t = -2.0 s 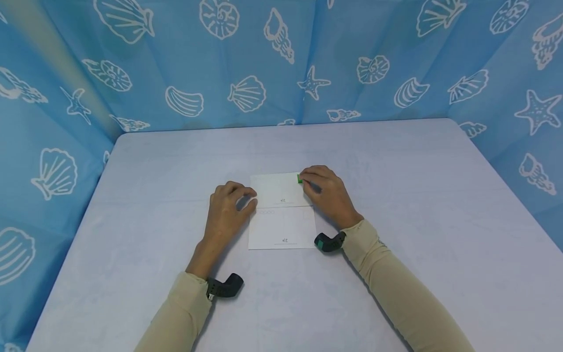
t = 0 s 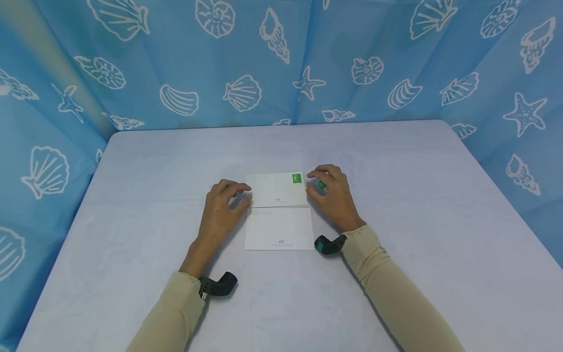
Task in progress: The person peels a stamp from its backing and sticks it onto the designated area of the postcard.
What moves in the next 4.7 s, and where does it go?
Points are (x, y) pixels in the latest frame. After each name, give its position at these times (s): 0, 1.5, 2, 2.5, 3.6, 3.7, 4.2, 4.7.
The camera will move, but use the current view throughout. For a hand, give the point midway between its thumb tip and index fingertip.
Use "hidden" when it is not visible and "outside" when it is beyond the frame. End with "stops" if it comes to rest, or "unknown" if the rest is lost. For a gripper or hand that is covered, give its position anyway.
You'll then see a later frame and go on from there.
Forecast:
green postage stamp: (321, 185) (322, 182) (319, 183) (317, 182) (314, 177) (314, 175) (313, 172) (315, 169)
left hand: (256, 193) (257, 197) (257, 196) (257, 195) (259, 181) (261, 178) (267, 171) (268, 172)
right hand: (311, 181) (325, 187) (326, 185) (326, 186) (322, 178) (322, 178) (321, 173) (323, 171)

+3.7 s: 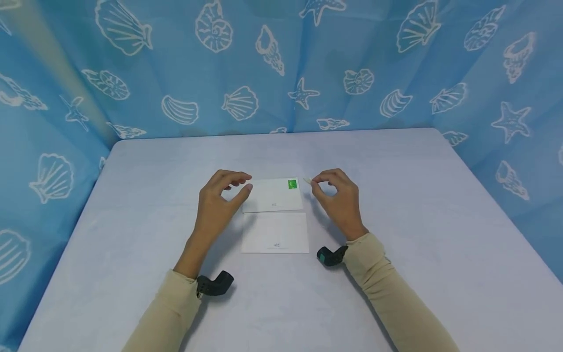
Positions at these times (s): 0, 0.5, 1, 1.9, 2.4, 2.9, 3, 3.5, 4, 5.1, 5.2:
green postage stamp: (308, 180) (306, 177) (307, 174) (303, 177) (301, 179) (297, 185) (296, 187) (293, 194) (291, 208) (287, 200) (286, 200)
left hand: (256, 183) (262, 176) (263, 176) (269, 178) (274, 181) (279, 186) (279, 186) (282, 191) (288, 203) (284, 198) (285, 198)
right hand: (316, 183) (314, 178) (316, 175) (313, 179) (312, 182) (309, 188) (308, 189) (307, 197) (303, 210) (298, 205) (296, 205)

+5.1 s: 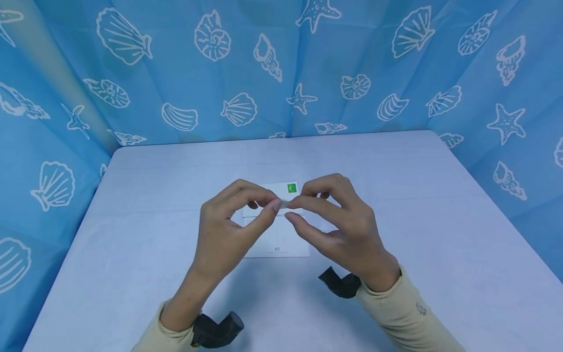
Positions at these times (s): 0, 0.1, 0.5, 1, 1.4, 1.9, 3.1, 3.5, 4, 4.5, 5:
green postage stamp: (285, 203) (284, 203) (283, 203) (272, 192) (272, 193) (272, 194) (288, 208) (295, 216) (295, 213) (295, 205) (296, 200)
small white stamp backing paper: hidden hidden (284, 208) (313, 190) (317, 195) (319, 217) (321, 228) stops
left hand: (282, 202) (283, 202) (281, 200) (270, 191) (269, 191) (269, 192) (284, 209) (292, 216) (293, 217) (285, 213) (270, 202)
right hand: (296, 208) (295, 209) (292, 209) (318, 191) (323, 198) (324, 215) (302, 207) (295, 218) (301, 218) (301, 205) (302, 199)

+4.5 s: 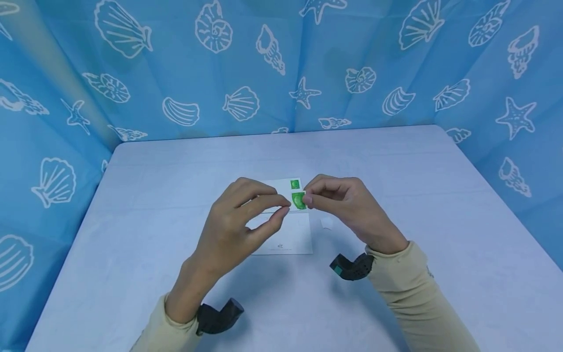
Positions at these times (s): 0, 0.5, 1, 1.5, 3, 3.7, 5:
green postage stamp: (299, 200) (300, 195) (300, 194) (299, 199) (306, 211) (302, 217) hidden
left hand: (290, 208) (274, 197) (259, 200) (253, 220) (255, 228) (254, 228) unknown
right hand: (306, 200) (307, 194) (306, 193) (306, 197) (313, 210) (309, 214) unknown

